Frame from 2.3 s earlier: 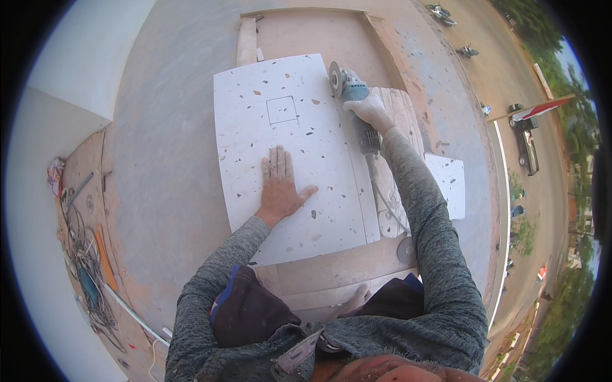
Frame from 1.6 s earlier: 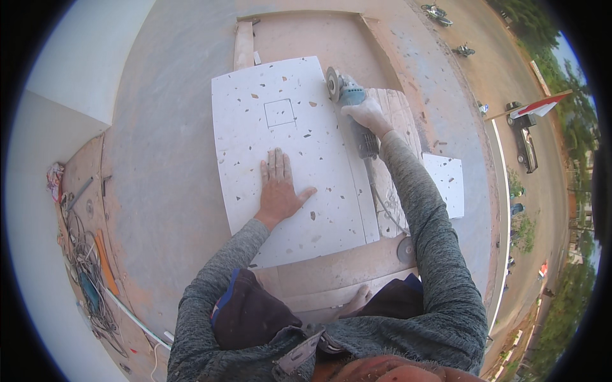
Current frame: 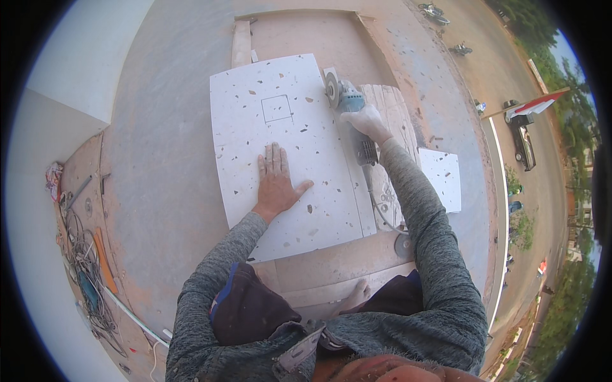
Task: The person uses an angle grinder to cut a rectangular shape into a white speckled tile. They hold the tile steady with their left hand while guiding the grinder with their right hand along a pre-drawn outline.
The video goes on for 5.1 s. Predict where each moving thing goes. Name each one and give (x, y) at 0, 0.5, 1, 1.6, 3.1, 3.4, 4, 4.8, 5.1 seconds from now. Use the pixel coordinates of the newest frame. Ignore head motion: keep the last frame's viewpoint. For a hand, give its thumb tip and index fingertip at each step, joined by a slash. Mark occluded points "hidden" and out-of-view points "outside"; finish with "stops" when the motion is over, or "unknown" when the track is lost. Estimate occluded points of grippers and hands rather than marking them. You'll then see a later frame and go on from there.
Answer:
blue angle grinder: (352, 111) (355, 115) (356, 119) (358, 124) (414, 211) (395, 254) (389, 261) (386, 257) (385, 256)
right hand: (344, 118)/(357, 118) (346, 122)/(358, 121) (347, 126)/(358, 125) (349, 132)/(359, 129) (409, 220)/(403, 210) (387, 266)/(393, 250) (381, 272)/(390, 255) (378, 268)/(389, 250) (378, 266)/(387, 249)

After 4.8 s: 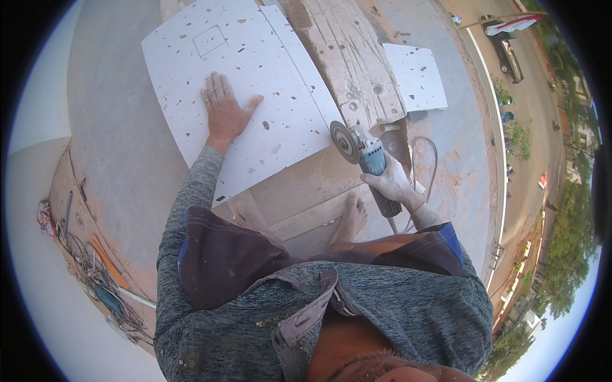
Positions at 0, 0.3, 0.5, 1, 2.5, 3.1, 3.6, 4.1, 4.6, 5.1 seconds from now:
blue angle grinder: (371, 163) (369, 162) (369, 163) (368, 165) (362, 152) (361, 146) (359, 143) (356, 137) (355, 135) (353, 129)
right hand: (365, 176)/(373, 156) (364, 175)/(371, 155) (363, 176)/(371, 155) (362, 177)/(371, 158) (356, 164)/(366, 146) (354, 159)/(365, 144) (353, 156)/(363, 142) (351, 150)/(360, 136) (349, 149)/(360, 135) (347, 143)/(359, 128)

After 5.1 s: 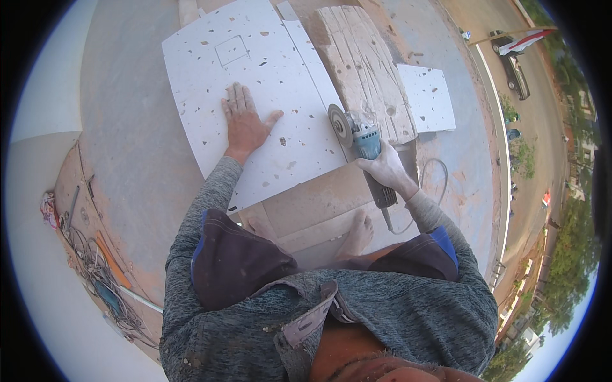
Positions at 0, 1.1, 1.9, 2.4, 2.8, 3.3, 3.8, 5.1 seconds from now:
blue angle grinder: (365, 148) (363, 139) (361, 133) (357, 132) (355, 125) (355, 122) (353, 118) (348, 106)
right hand: (360, 162)/(371, 147) (357, 153)/(367, 139) (355, 147)/(363, 134) (352, 144)/(362, 129) (350, 138)/(360, 124) (350, 135)/(360, 121) (349, 132)/(357, 119) (345, 120)/(352, 110)

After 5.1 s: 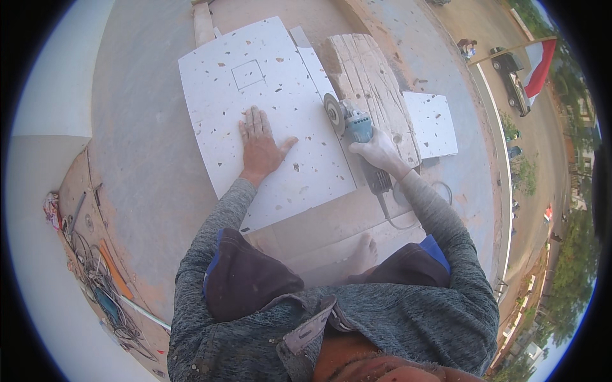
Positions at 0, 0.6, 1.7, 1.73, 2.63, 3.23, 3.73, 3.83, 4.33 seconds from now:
blue angle grinder: (358, 134) (356, 128) (352, 119) (350, 116) (349, 112) (347, 109) (349, 106) (349, 110) (347, 115)
right hand: (355, 148)/(361, 137) (352, 141)/(360, 132) (349, 134)/(356, 125) (349, 133)/(356, 125) (346, 126)/(352, 122) (344, 122)/(349, 117) (343, 119)/(350, 113) (345, 122)/(352, 117) (345, 128)/(350, 123)

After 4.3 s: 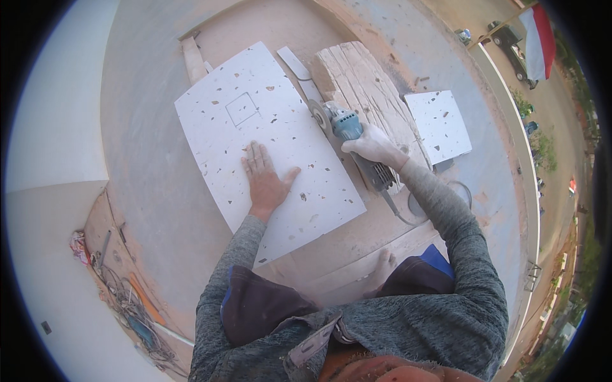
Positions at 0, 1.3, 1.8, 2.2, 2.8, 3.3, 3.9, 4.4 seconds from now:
blue angle grinder: (348, 134) (341, 119) (386, 132) (368, 141) (420, 167) (425, 186) (421, 196) (404, 170)
large white speckled tile with a drawn square: (267, 150) (268, 151) (269, 152) (269, 149) (313, 145) (318, 157) (311, 158) (312, 162)
left hand: (296, 170)/(259, 146) (294, 172)/(258, 147) (229, 183)/(213, 192) (217, 175)/(220, 187) (244, 140)/(240, 149) (261, 130)/(250, 131) (262, 127)/(243, 129) (265, 130)/(242, 118)
right hand: (347, 149)/(354, 140) (337, 132)/(347, 126) (379, 141)/(377, 136) (364, 153)/(361, 141) (417, 179)/(407, 165) (420, 200)/(418, 183) (417, 211)/(417, 195) (402, 187)/(403, 169)

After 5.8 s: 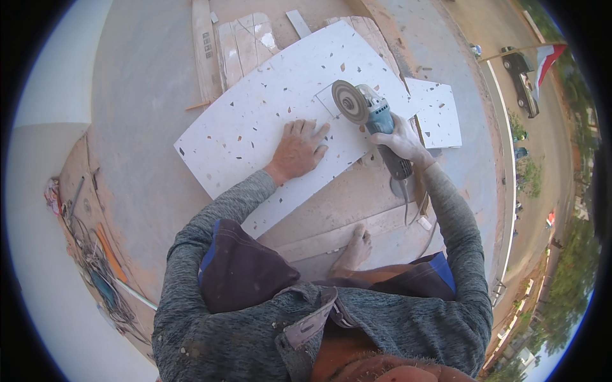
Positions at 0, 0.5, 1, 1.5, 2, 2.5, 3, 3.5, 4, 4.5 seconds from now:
blue angle grinder: (378, 123) (372, 126) (371, 127) (370, 126) (370, 126) (369, 124) (368, 122) (366, 119) (364, 117) (361, 114)
right hand: (374, 139)/(373, 121) (370, 142)/(373, 123) (370, 143)/(372, 124) (369, 142)/(372, 125) (369, 142)/(371, 124) (369, 140)/(371, 123) (367, 138)/(369, 120) (365, 135)/(367, 119) (363, 133)/(365, 115) (360, 130)/(363, 113)

